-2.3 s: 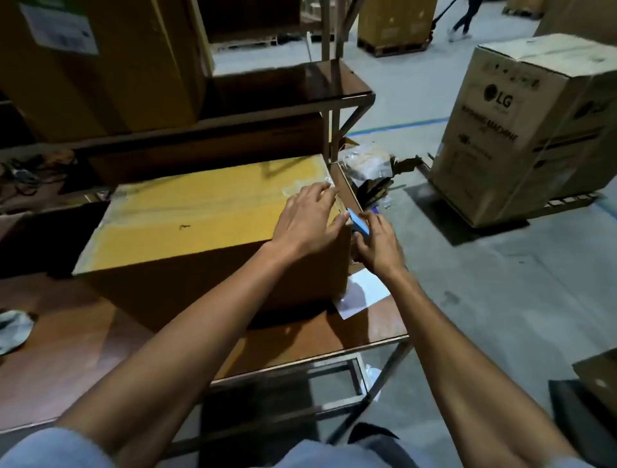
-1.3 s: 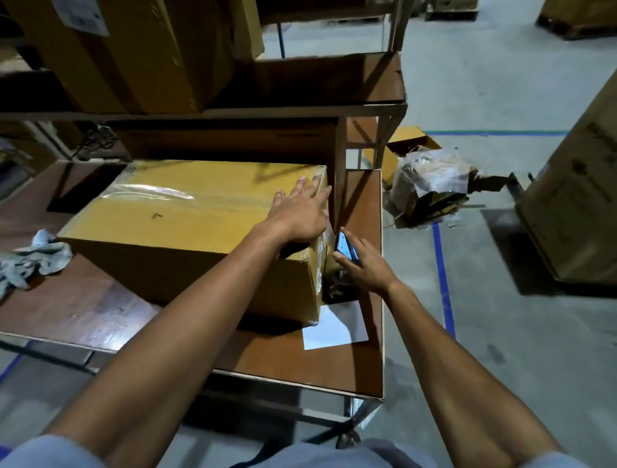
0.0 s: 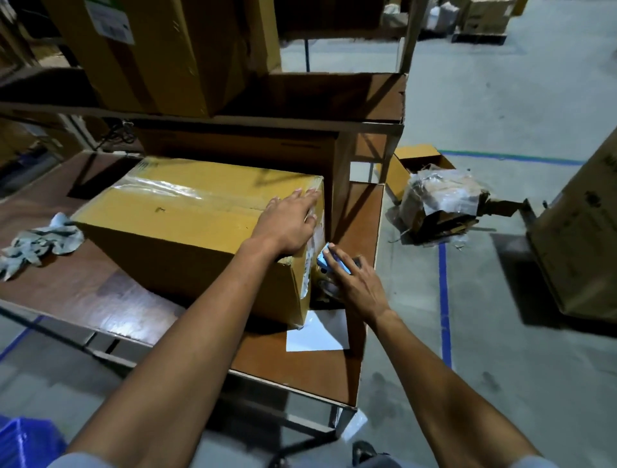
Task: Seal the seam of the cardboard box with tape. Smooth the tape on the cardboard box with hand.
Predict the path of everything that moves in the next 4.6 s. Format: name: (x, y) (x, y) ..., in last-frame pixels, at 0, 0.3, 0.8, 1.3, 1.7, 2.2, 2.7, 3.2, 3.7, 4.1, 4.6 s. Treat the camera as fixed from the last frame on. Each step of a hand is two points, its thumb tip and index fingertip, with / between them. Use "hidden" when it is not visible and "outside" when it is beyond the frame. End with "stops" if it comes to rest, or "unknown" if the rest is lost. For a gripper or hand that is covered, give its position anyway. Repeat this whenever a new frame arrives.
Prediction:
blue tape dispenser with clear tape roll: (330, 272) (334, 273) (338, 267) (344, 270) (345, 273) (353, 281) (353, 287) (344, 298) (361, 297) stops
left hand: (314, 213)/(317, 185) (313, 219)/(318, 187) (312, 218)/(317, 187) (312, 217)/(316, 187) (312, 217)/(315, 187) (312, 217)/(316, 187) (312, 217)/(316, 186) (312, 217)/(316, 187) (313, 217)/(316, 186) (313, 218)/(286, 182) (313, 214)/(283, 197)
right hand: (327, 284)/(329, 250) (331, 280)/(328, 249) (334, 281)/(327, 246) (339, 284)/(326, 250) (337, 278)/(321, 247) (350, 289)/(334, 258) (346, 285)/(342, 254) (338, 283)/(337, 267) (333, 243)/(337, 220) (313, 217)/(298, 193) (315, 213)/(299, 199)

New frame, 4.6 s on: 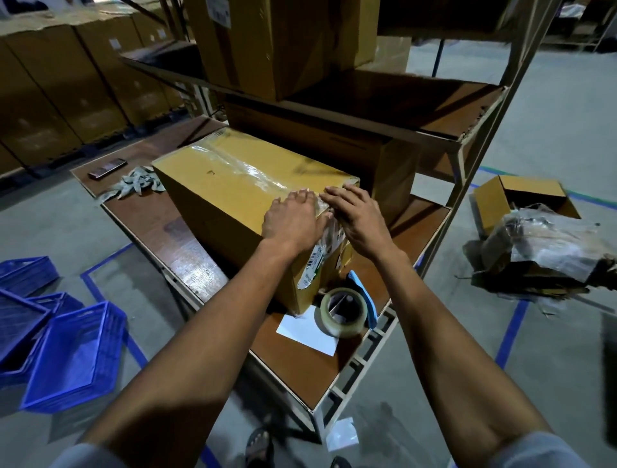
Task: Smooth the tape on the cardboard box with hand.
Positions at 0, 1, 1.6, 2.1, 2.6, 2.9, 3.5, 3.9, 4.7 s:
left hand: (329, 211)/(308, 188) (329, 215)/(309, 187) (333, 240)/(311, 188) (326, 229)/(311, 188) (325, 244)/(313, 187) (335, 221)/(316, 187) (315, 205)/(317, 187) (310, 200)/(317, 183) (303, 204)/(299, 186)
right hand: (334, 211)/(325, 193) (333, 212)/(327, 193) (328, 231)/(338, 188) (328, 219)/(341, 185) (325, 250)/(350, 183) (332, 221)/(359, 184) (307, 231)/(333, 208) (308, 235)/(335, 219) (309, 232)/(332, 226)

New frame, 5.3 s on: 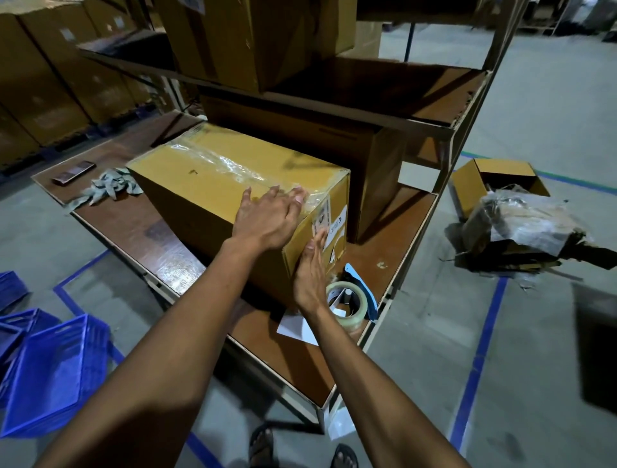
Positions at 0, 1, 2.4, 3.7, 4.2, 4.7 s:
left hand: (299, 197)/(300, 185) (301, 201)/(302, 181) (297, 201)/(288, 181) (312, 204)/(322, 187) (301, 189)/(297, 177) (307, 202)/(310, 200)
right hand: (307, 242)/(324, 226) (312, 226)/(330, 210) (318, 233)/(327, 228) (307, 212)/(326, 193) (310, 232)/(328, 219) (305, 224)/(325, 203)

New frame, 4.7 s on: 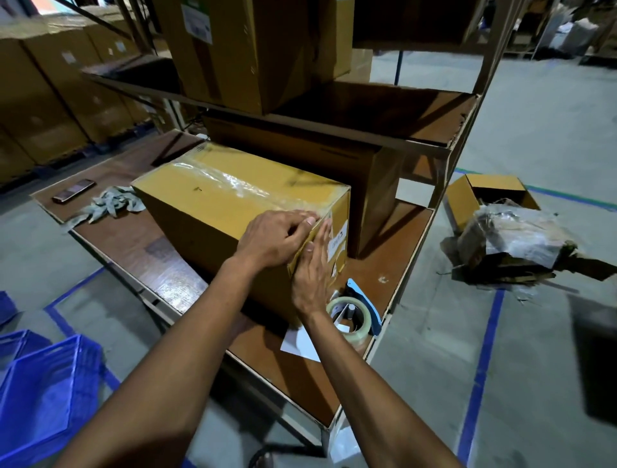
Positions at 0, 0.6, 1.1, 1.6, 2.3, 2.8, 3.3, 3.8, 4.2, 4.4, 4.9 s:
blue tape dispenser with clear tape roll: (352, 317) (352, 317) (352, 317) (352, 317) (341, 315) (336, 323) (333, 352) (297, 402) (269, 438) (257, 462) outside
left hand: (313, 219)/(315, 216) (300, 214)/(293, 198) (305, 218)/(303, 199) (284, 211)/(276, 205) (334, 295)/(340, 276) (313, 334)/(321, 309) (308, 331)/(314, 316) (301, 352)/(300, 344) (273, 373)/(270, 368) (263, 394)/(257, 397) (249, 402)/(241, 402)
right hand: (310, 241)/(329, 219) (328, 246)/(335, 247) (322, 235)/(335, 217) (347, 248)/(334, 247) (316, 334)/(363, 292) (315, 331)/(371, 310) (319, 362)/(367, 340) (289, 415)/(316, 381) (264, 458)/(286, 406) outside/(278, 426) outside/(242, 448)

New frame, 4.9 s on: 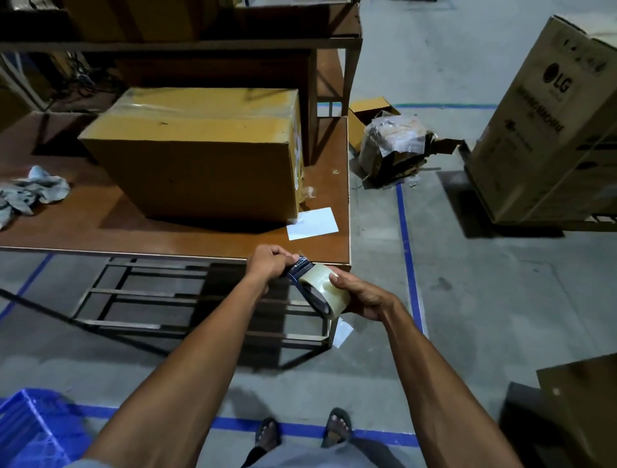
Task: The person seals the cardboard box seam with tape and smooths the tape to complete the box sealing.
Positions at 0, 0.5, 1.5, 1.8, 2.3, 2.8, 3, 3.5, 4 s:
blue tape dispenser with clear tape roll: (320, 288) (293, 278) (290, 264) (285, 264) (272, 242) (282, 224) stops
left hand: (298, 258)/(293, 260) (282, 245)/(278, 249) (275, 246)/(278, 248) (269, 250)/(273, 250) (254, 226)/(263, 239) (269, 214)/(271, 222) (264, 218)/(266, 224) (261, 231)/(263, 232) (258, 236)/(260, 234)
right hand: (324, 278)/(314, 272) (278, 286)/(294, 265) (285, 274)/(300, 252) (279, 273)/(295, 254) (273, 254)/(284, 233) (286, 237)/(296, 218) (285, 232)/(295, 217) (281, 231)/(291, 210) (280, 234)/(300, 203)

